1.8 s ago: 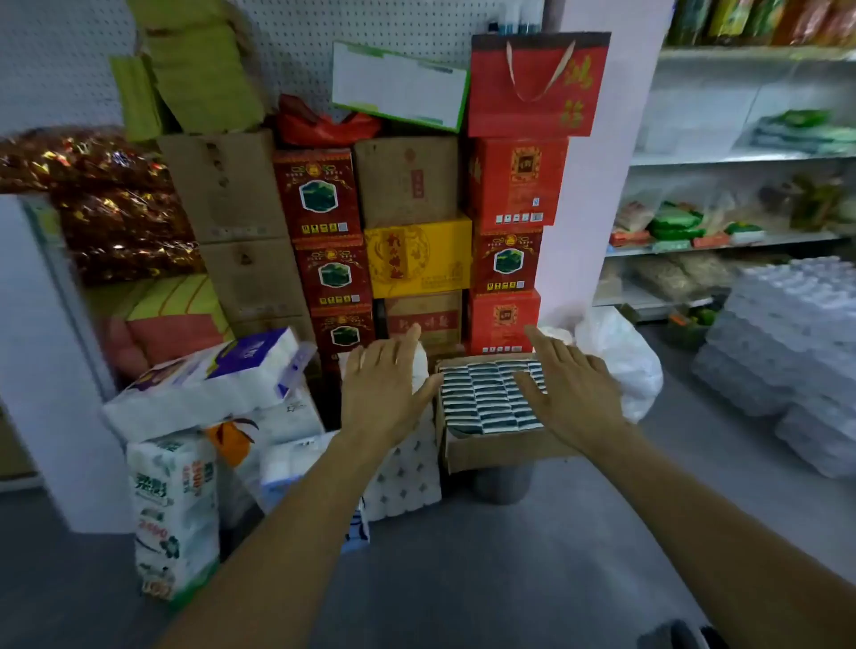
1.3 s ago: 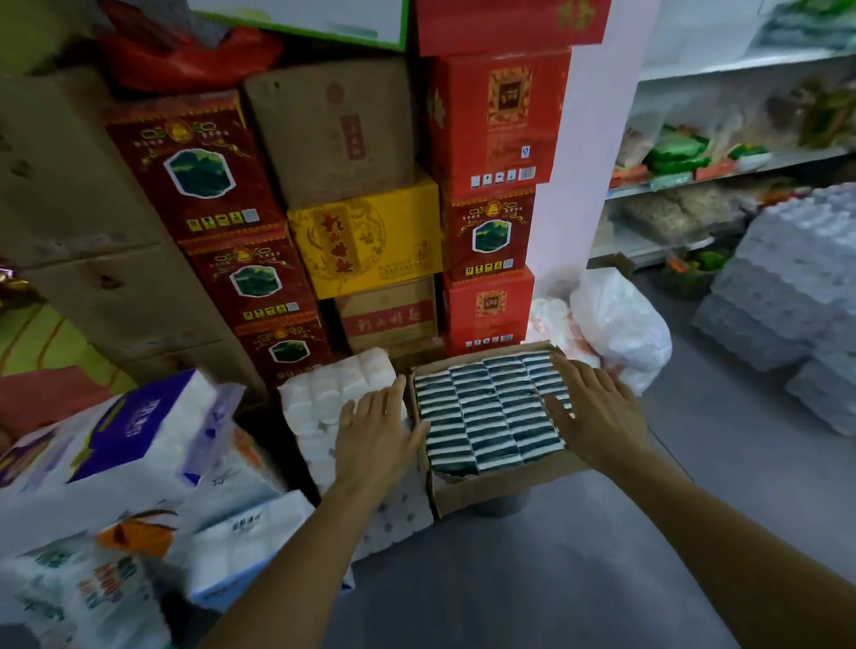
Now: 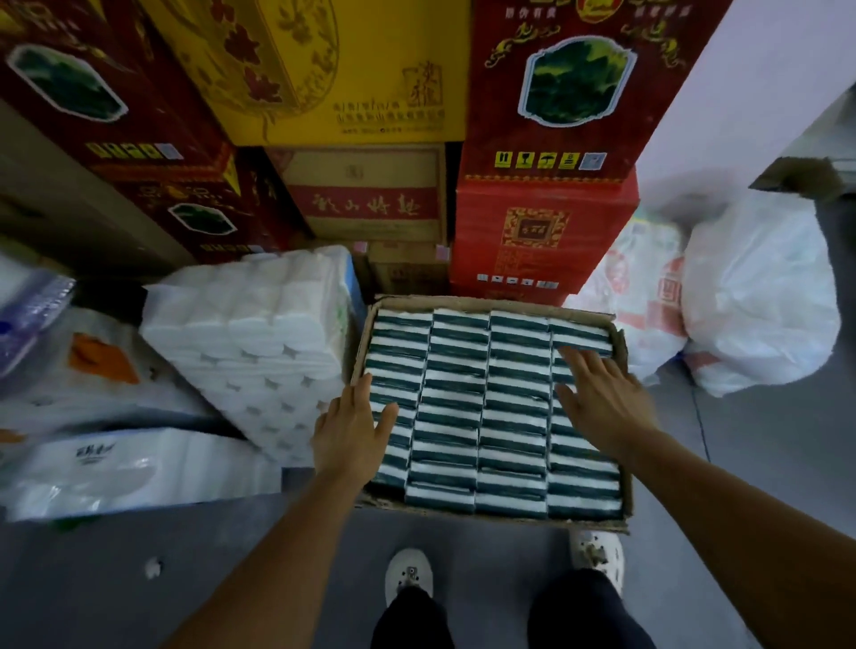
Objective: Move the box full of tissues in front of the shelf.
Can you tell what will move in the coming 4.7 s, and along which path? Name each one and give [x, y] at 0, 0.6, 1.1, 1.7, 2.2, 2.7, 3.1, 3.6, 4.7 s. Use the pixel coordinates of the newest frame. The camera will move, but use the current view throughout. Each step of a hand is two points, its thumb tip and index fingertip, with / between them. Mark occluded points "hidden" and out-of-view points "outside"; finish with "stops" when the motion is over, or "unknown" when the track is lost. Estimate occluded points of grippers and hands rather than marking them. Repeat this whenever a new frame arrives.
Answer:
cardboard box of tissue packs: [488, 408] [488, 408] [498, 406] [509, 413] [533, 476] [425, 634] outside outside hidden
left hand: [390, 403]/[366, 371] [454, 467]/[408, 482] [473, 503]/[465, 507] [459, 535]/[481, 538] outside outside outside unknown
right hand: [557, 379]/[563, 341] [524, 316]/[506, 292] [498, 311]/[499, 302] [507, 315]/[523, 316] [522, 339]/[559, 338] [382, 411]/[426, 408] outside outside unknown

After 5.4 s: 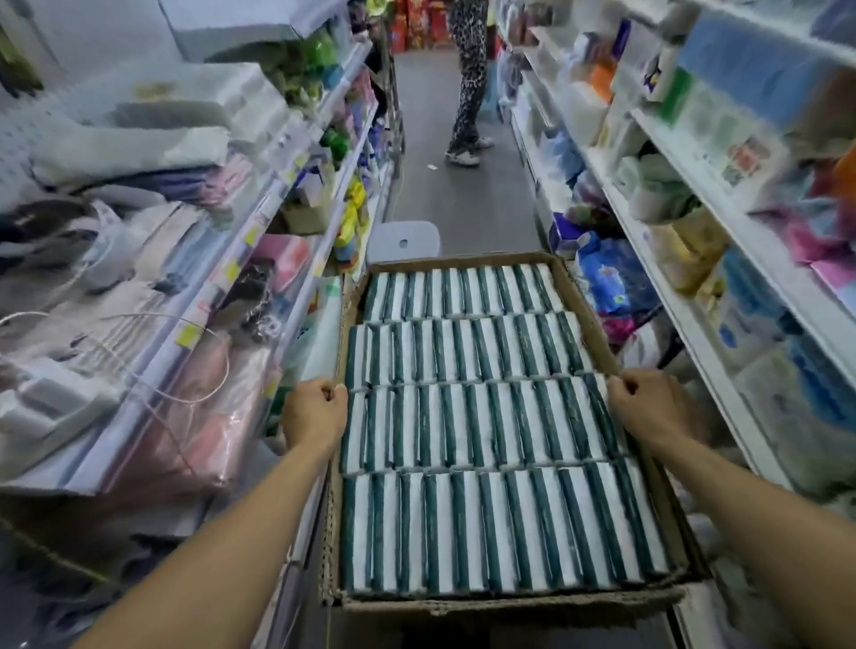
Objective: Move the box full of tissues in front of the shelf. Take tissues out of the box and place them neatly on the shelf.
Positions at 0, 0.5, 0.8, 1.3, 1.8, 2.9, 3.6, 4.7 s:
cardboard box of tissue packs: [488, 426] [451, 251] [434, 206] [401, 198] [389, 205] stops
left hand: [338, 387]/[346, 404] [352, 233]/[358, 241] [352, 202]/[358, 207] [340, 191]/[343, 195] [334, 198]/[337, 202] [375, 196]/[357, 195] [385, 203]/[377, 204] [383, 211]/[378, 217]
right hand: [620, 384]/[635, 408] [535, 221]/[540, 231] [501, 181]/[504, 185] [458, 183]/[458, 189] [443, 193]/[443, 199] [405, 184]/[401, 180] [400, 181]/[392, 187] [395, 185]/[390, 193]

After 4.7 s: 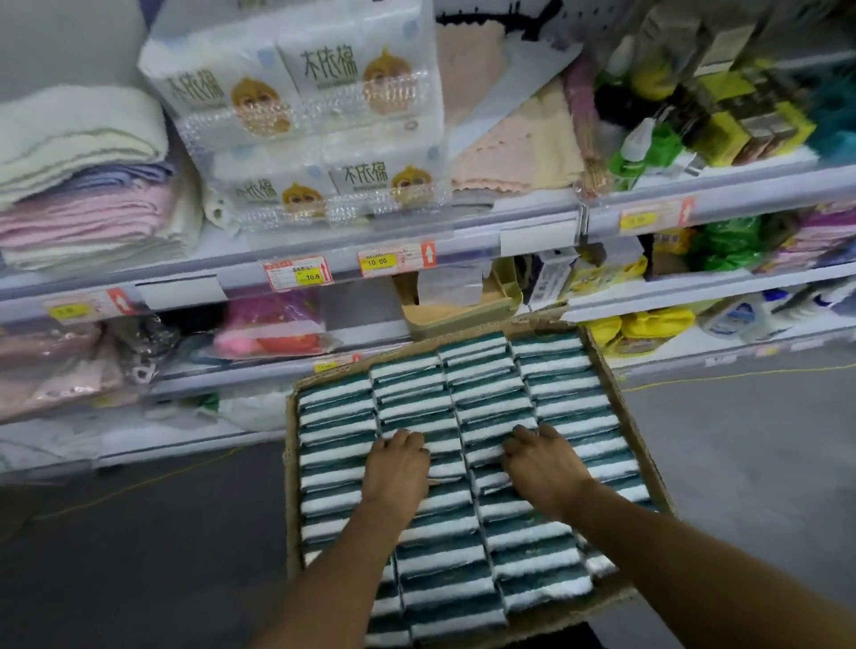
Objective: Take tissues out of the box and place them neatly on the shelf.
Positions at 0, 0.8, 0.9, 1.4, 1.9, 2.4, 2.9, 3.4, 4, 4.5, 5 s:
green tissue pack: [498, 452] [691, 331] [781, 283] outside outside outside outside outside outside outside outside
green tissue pack: [425, 452] [509, 366] [567, 321] outside outside outside outside outside outside outside outside
left hand: [416, 470]/[419, 455] [519, 385]/[505, 380] [595, 347]/[574, 331] outside outside outside outside outside outside outside outside
right hand: [524, 471]/[511, 459] [709, 308]/[703, 289] [805, 263]/[801, 248] outside outside outside outside outside outside outside outside

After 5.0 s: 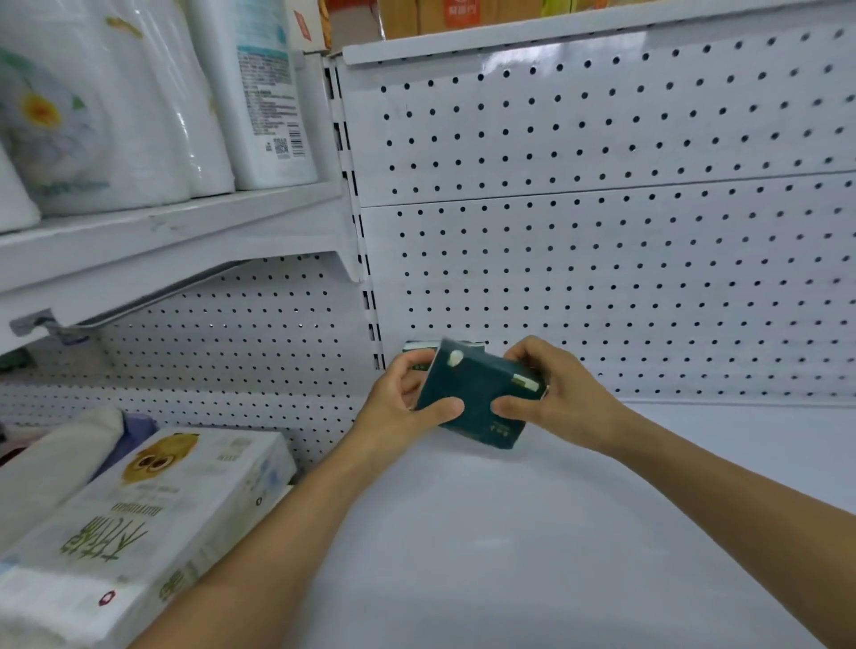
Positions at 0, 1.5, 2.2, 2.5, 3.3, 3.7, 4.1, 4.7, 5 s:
green tissue pack: [425, 348] [444, 375] [438, 371] stops
green tissue pack: [479, 393] [527, 374] stops
left hand: [466, 403]/[441, 357] [457, 370]/[401, 342] [294, 572]/[237, 499] outside outside outside outside outside outside
right hand: [494, 402]/[505, 373] [543, 383]/[554, 345] [348, 539]/[342, 437] outside outside outside outside outside outside

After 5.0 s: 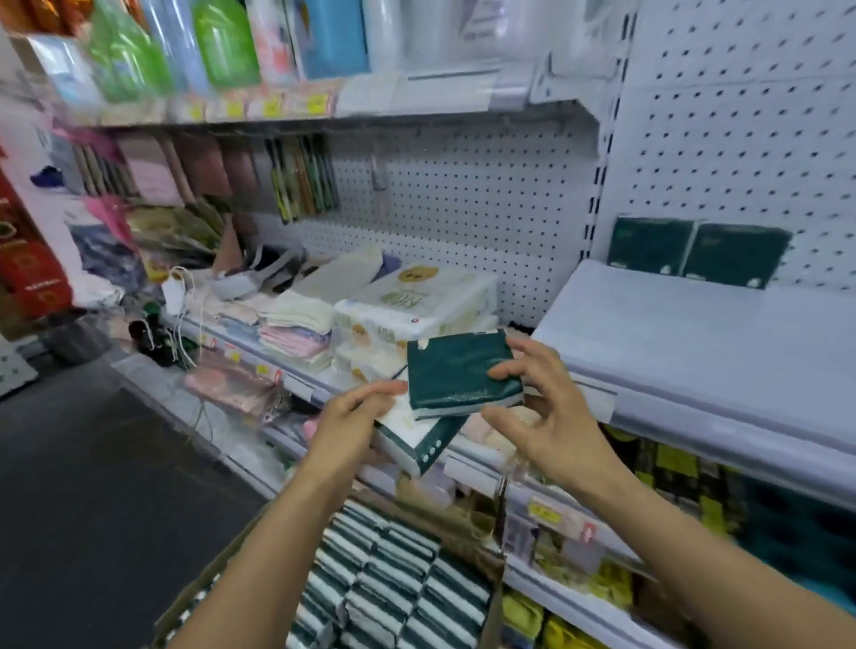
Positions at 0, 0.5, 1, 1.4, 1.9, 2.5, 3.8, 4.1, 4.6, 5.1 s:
green tissue pack: [463, 373] [731, 256] outside outside [820, 269] hidden [826, 272] stops
green tissue pack: [417, 431] [666, 316] [775, 299] [770, 294] [767, 277] [843, 239] outside outside outside outside
left hand: [385, 391]/[408, 387] [674, 270]/[666, 263] [777, 286]/[769, 248] [776, 278]/[745, 251] [767, 263]/[753, 243] [763, 191]/[792, 237] [800, 293]/[832, 242] [794, 295]/[829, 245] [801, 293]/[828, 245] outside
right hand: [484, 405]/[486, 380] [781, 273]/[818, 238] outside outside outside outside outside outside outside outside

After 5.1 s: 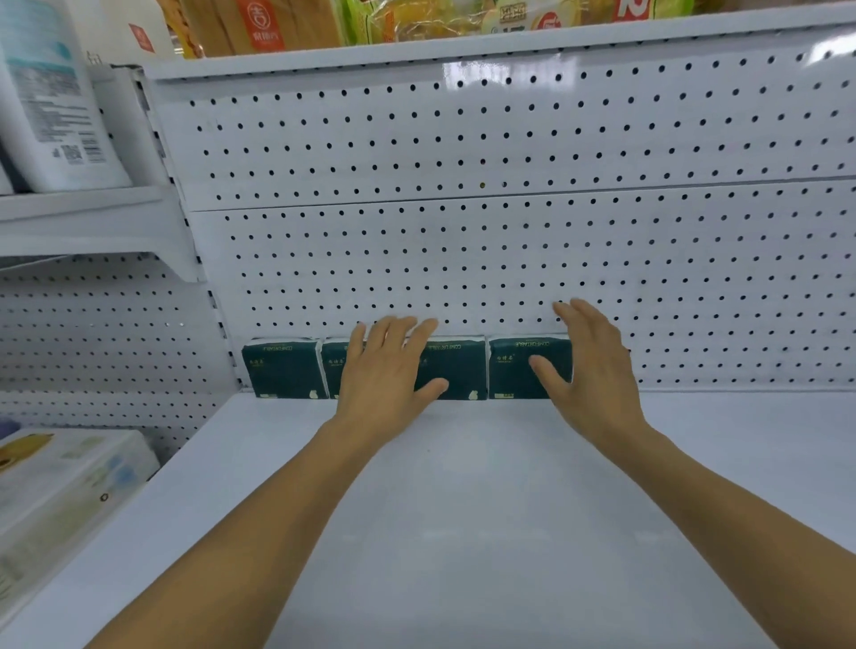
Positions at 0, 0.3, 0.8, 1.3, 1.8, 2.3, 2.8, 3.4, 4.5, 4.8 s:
green tissue pack: hidden hidden hidden hidden hidden hidden outside outside [547, 411] [692, 404]
green tissue pack: hidden hidden hidden hidden hidden hidden outside outside [469, 471] [512, 465]
left hand: [445, 370]/[429, 310] [389, 392]/[358, 328] [208, 487]/[194, 427] outside outside outside outside outside [485, 434]/[465, 454] [504, 447]/[504, 420]
right hand: [536, 356]/[560, 305] [453, 384]/[463, 321] [289, 476]/[303, 409] [52, 582]/[105, 492] outside outside outside outside [566, 423]/[578, 423] [679, 388]/[690, 368]

